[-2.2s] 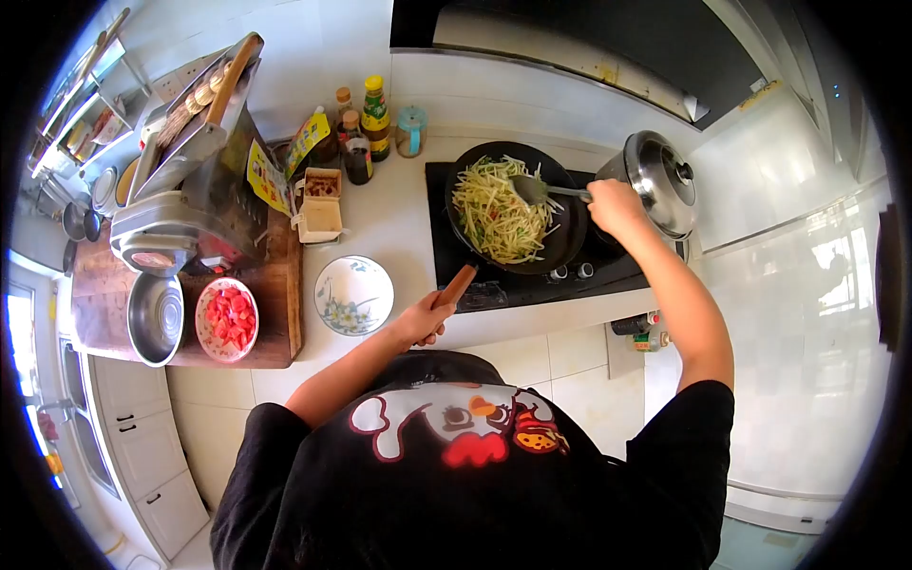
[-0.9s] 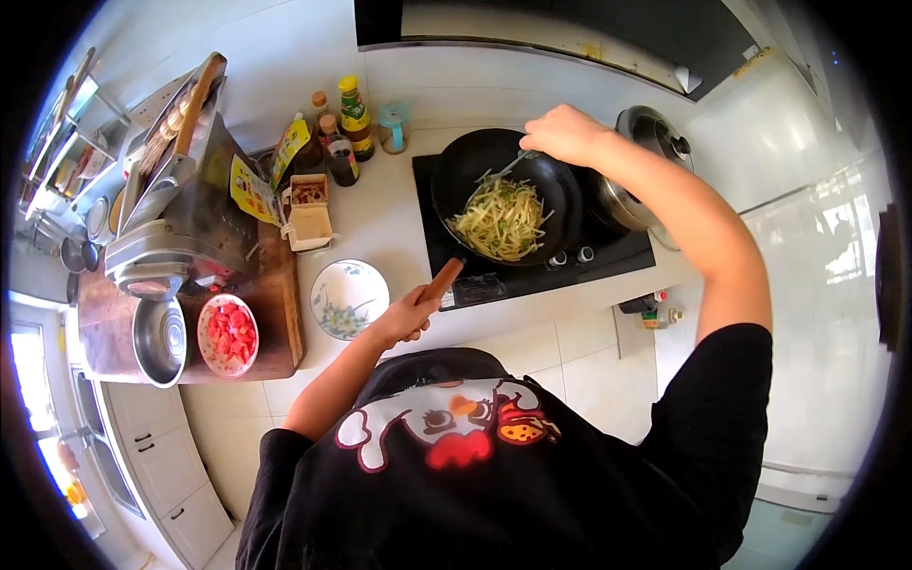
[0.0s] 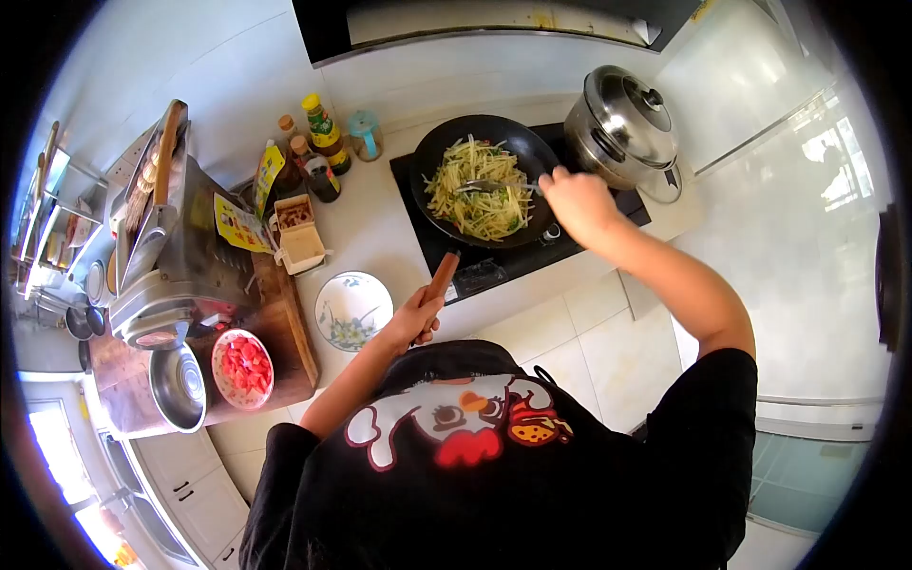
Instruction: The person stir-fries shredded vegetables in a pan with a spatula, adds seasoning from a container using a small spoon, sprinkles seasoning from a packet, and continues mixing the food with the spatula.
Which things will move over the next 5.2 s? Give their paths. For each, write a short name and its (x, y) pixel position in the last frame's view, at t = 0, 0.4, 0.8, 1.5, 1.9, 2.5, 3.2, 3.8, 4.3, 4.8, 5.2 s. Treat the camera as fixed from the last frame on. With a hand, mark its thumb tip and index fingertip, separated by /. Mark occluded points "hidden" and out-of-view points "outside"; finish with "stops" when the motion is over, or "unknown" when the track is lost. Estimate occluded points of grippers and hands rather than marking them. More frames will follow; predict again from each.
metal spatula with black handle: (510, 185) (519, 203) (514, 220) stops
yellow spouted seasoning pouch: (268, 174) (268, 174) (268, 174) (268, 174) (268, 174) (268, 174) (227, 247) (308, 348) (453, 282) (488, 234) (467, 241)
small white screw cap: (271, 144) (271, 144) (271, 144) (271, 144) hidden hidden (189, 248) (219, 374) (373, 325) (425, 268) (393, 257)
left hand: (442, 299)/(441, 295) (422, 294)/(438, 304) (392, 372)/(399, 357) (391, 454)/(393, 449) (350, 459)/(365, 461) (294, 483)/(303, 471) (277, 411)/(271, 395) (310, 416)/(312, 382) (368, 325)/(364, 314) (418, 266)/(421, 266) (386, 249)/(397, 248)
right hand: (556, 196)/(557, 191) (562, 261)/(555, 227) (522, 330)/(513, 324) (496, 379)/(491, 379) (475, 390)/(474, 387) (261, 236)/(260, 233) (227, 238)/(231, 251) (368, 431)/(342, 390) (502, 335)/(480, 309) (535, 275)/(521, 247) (503, 285)/(494, 257)

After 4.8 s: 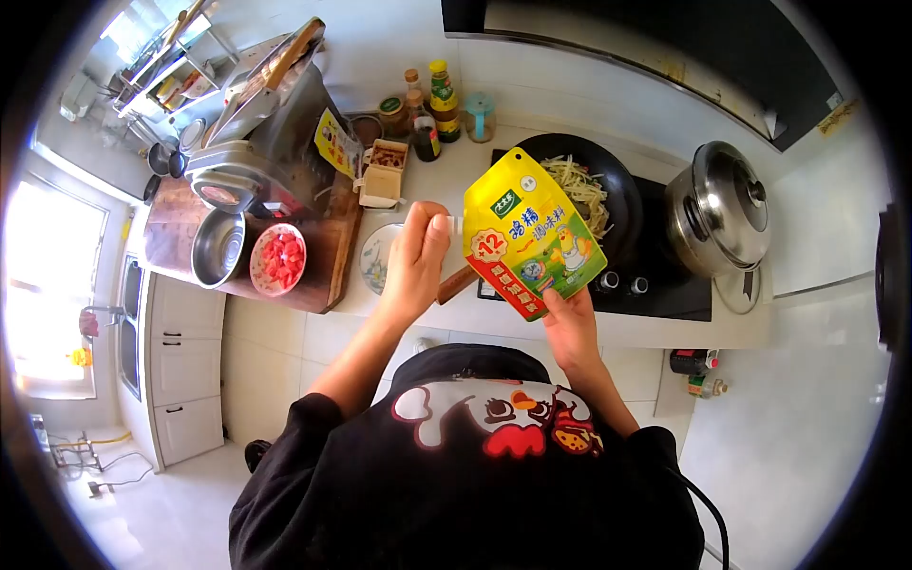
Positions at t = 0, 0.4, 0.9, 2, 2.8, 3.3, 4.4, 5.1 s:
yellow spouted seasoning pouch: (530, 234) (505, 228) (476, 232) (472, 242) (640, 286) (643, 273) (630, 273) (546, 206)
small white screw cap: (449, 225) (431, 208) (429, 193) (436, 210) (552, 134) (559, 187) hidden (473, 187)
left hand: (443, 220)/(449, 225) (427, 197)/(440, 204) (417, 182)/(448, 187) (427, 198)/(453, 201) (543, 122)/(565, 139) (550, 170)/(579, 186) (575, 161)/(576, 170) (462, 165)/(465, 173)
right hand: (552, 288)/(553, 258) (517, 281)/(525, 255) (505, 295)/(522, 268) (507, 315)/(523, 285) (634, 331)/(621, 310) (643, 340)/(644, 316) (632, 319)/(615, 302) (568, 287)/(592, 256)

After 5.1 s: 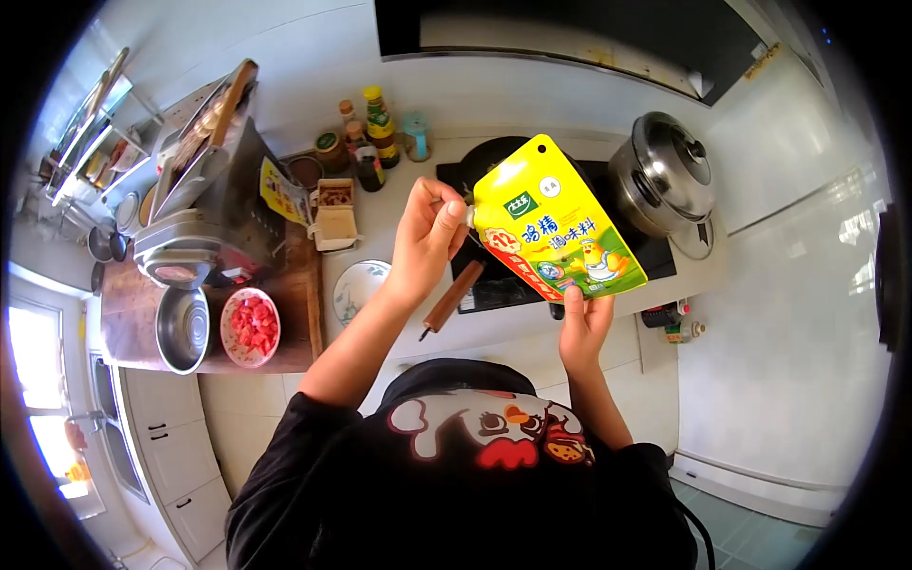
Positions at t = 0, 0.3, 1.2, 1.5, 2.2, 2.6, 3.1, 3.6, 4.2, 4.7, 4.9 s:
metal spatula with black handle: (557, 309) (557, 309) (557, 309) (557, 309) (557, 309) (561, 222) (583, 218) (580, 180) (570, 246) (555, 224) (582, 230)
black wok with wooden handle: (496, 157) (496, 157) (496, 157) (496, 157) (496, 157) (518, 200) (560, 187) (584, 184) (578, 186) (593, 193) (585, 194)
yellow spouted seasoning pouch: (551, 224) (434, 235) (366, 226) (366, 230) (278, 162) (285, 150) stops
small white screw cap: (467, 217) (390, 216) (324, 211) (341, 210) hidden hidden hidden hidden hidden hidden hidden
left hand: (458, 198)/(458, 204) (388, 217)/(390, 201) (313, 211)/(320, 197) (322, 236)/(341, 196) (326, 183)/(328, 185) (459, 308)/(466, 306) (466, 313)/(466, 297) stops
right hand: (572, 288)/(584, 254) (486, 285)/(465, 268) (422, 280)/(428, 250) (426, 282)/(427, 253) (528, 327)/(538, 308) (590, 266)/(598, 245) (599, 233)/(599, 242) (604, 192)/(607, 194) (584, 262)/(589, 273) (556, 252)/(548, 266) (591, 255)/(583, 270)

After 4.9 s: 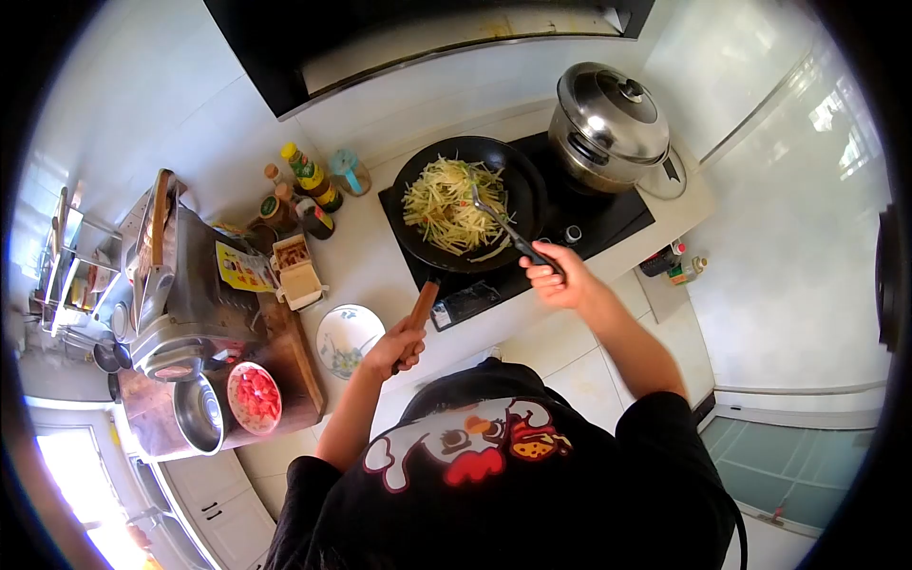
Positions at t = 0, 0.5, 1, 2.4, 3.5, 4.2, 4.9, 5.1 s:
metal spatula with black handle: (504, 228) (523, 216) (485, 153) (456, 175) (467, 170) (544, 173) (498, 189) (533, 184)
black wok with wooden handle: (467, 204) (461, 205) (456, 202) (449, 214) (445, 208) stops
right hand: (535, 244)/(530, 263) (547, 221)/(556, 225) (526, 161)/(529, 159) (488, 183)/(489, 180) (501, 161)/(503, 160) (569, 176)/(583, 178) (552, 187)/(553, 175) (575, 191)/(591, 188)

